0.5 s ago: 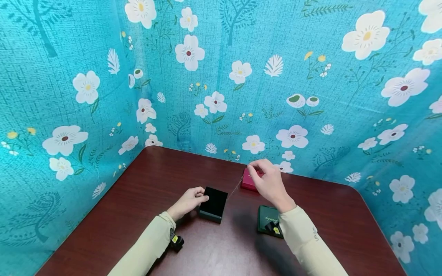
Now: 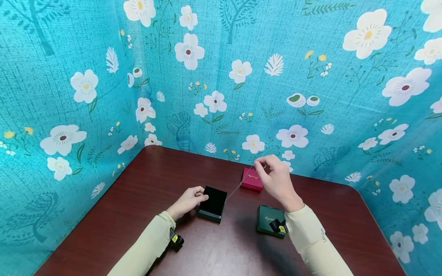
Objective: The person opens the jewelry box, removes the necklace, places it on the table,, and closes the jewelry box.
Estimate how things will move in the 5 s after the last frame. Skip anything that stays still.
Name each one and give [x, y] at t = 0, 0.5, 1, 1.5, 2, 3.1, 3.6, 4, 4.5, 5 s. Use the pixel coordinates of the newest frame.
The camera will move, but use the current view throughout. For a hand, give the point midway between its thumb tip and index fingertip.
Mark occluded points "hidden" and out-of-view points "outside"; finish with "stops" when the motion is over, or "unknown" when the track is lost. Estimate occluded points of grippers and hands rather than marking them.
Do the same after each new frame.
silver pendant necklace: [239, 186] [263, 188] [255, 181] hidden hidden [304, 201] [300, 205] [298, 206] [297, 204] [294, 204]
right hand: [258, 165] [265, 164] [277, 170] [298, 174] [315, 177] [320, 183] [315, 186] [312, 187] [313, 185] [305, 183]

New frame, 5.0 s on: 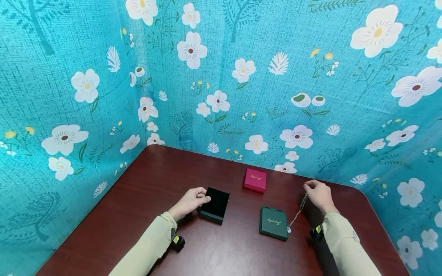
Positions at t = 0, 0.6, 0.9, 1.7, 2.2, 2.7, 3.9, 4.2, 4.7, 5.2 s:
left hand: [213, 199] [213, 200] [214, 200] [215, 199] [214, 197] [218, 204] [216, 207] stops
right hand: [309, 184] [274, 183] [250, 188] [229, 196] [231, 194] [233, 194] [226, 197] stops

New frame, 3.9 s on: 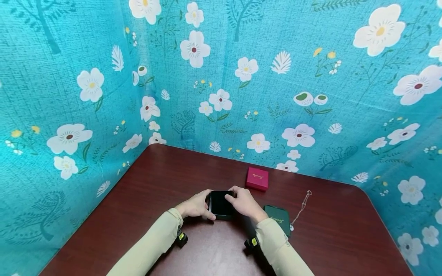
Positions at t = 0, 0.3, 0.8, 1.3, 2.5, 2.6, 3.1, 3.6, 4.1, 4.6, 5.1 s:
right hand: [229, 196] [228, 196] [229, 197] [228, 197] [227, 202] [227, 203] [227, 205] [224, 209] [224, 208] [230, 205] [261, 203]

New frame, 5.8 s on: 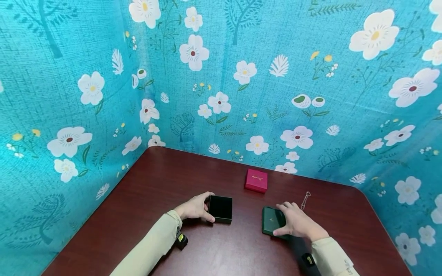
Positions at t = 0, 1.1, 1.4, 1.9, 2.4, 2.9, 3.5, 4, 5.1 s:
dark green jewelry box base: [220, 214] [220, 214] [221, 214] [219, 214] [219, 214] [215, 214] [211, 212] [218, 221] [218, 221]
green box lid with gold lettering: [274, 222] [271, 219] [266, 216] [255, 211] [243, 208] [233, 207] [225, 208] [222, 207] [220, 206]
right hand: [278, 220] [279, 222] [273, 218] [262, 213] [251, 209] [240, 208] [232, 209] [229, 208] [227, 209]

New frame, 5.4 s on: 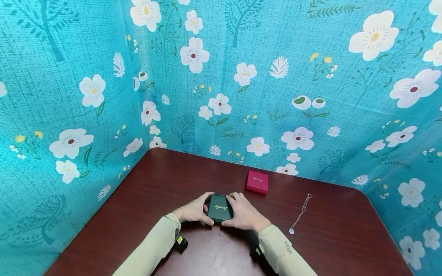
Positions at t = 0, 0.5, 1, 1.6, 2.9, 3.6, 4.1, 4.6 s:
left hand: [218, 208] [218, 207] [218, 208] [218, 209] [217, 208] [217, 206] [217, 205] [218, 195]

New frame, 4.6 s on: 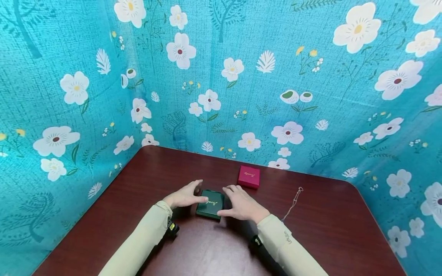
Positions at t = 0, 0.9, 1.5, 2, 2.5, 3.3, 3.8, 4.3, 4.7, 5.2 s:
left hand: [208, 190] [220, 182] [232, 175] [239, 173] [243, 173] [247, 174] [248, 175] [246, 178] [245, 180] [244, 185]
right hand: [223, 202] [250, 197] [259, 190] [261, 184] [261, 180] [259, 178] [258, 178] [258, 180] [257, 182] [256, 187]

